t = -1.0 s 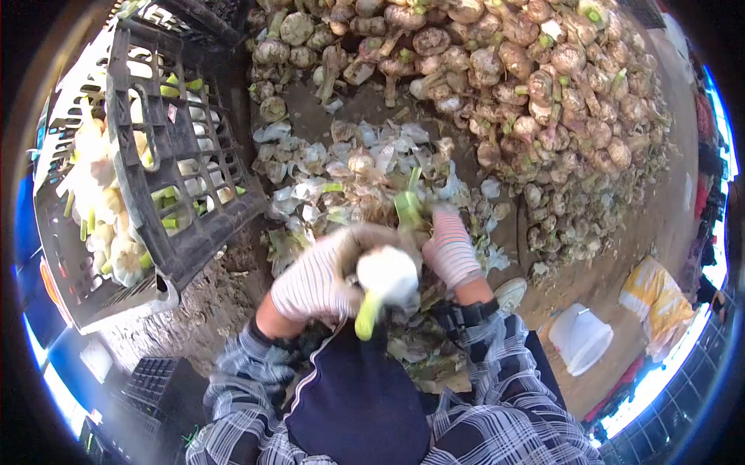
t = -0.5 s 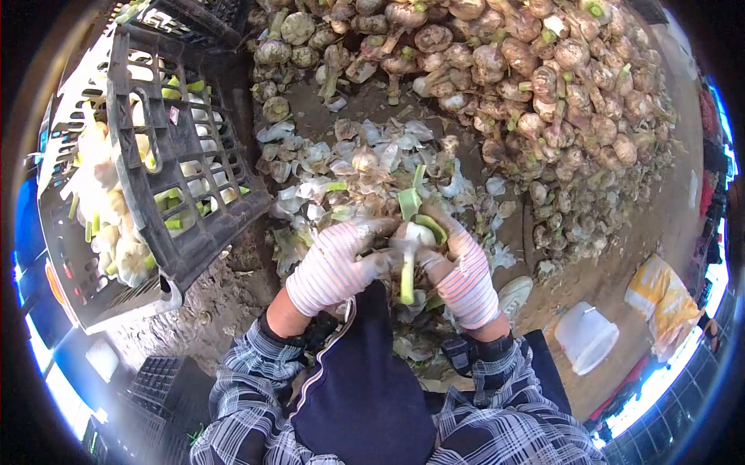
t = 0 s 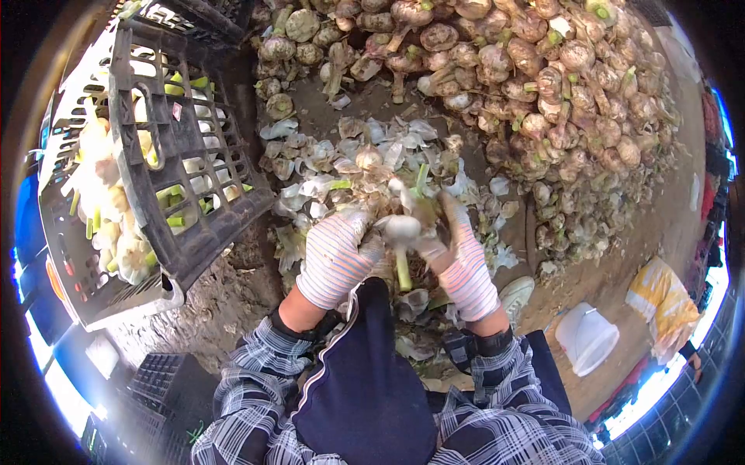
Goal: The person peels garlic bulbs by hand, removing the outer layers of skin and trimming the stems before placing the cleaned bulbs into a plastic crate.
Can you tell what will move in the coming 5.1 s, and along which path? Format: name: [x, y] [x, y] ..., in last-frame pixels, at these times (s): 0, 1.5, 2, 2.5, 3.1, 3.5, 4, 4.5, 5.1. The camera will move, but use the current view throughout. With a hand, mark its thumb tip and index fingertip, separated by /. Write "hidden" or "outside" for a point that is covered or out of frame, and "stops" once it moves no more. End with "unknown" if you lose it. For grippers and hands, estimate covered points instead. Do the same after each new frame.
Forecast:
white garlic bulb with long green stem: [400, 230] [100, 202] hidden hidden hidden hidden hidden hidden hidden
garlic bulb with short stem: [368, 158] [353, 150] [358, 200] [374, 221] [371, 223] [373, 225] [364, 217] [374, 245] [396, 227]
left hand: [376, 235]/[373, 224] [337, 206]/[340, 197] [362, 227]/[349, 176] [375, 246]/[371, 196] [376, 250]/[364, 196] [372, 247]/[363, 194] [355, 222]/[366, 196] [382, 264]/[378, 209] [382, 247]/[375, 226]
right hand: [420, 242]/[437, 198] [348, 145]/[356, 121] [375, 177]/[369, 174] [387, 215]/[376, 209] [384, 221]/[373, 208] [393, 233]/[381, 222] [392, 234]/[388, 218] [413, 211]/[410, 196] [406, 248]/[402, 206]

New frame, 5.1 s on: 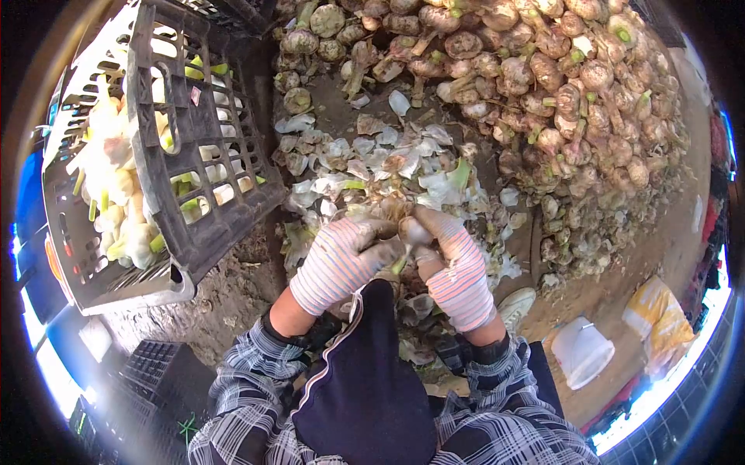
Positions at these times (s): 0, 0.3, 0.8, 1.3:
garlic bulb with short stem: [412, 231] [404, 233] [412, 240] [422, 219]
left hand: [397, 251]/[391, 229] [384, 238]/[384, 223] [329, 200]/[343, 194] [353, 225]/[371, 208]
right hand: [421, 252]/[420, 211] [413, 256]/[413, 212] [406, 264]/[395, 233] [415, 243]/[411, 213]

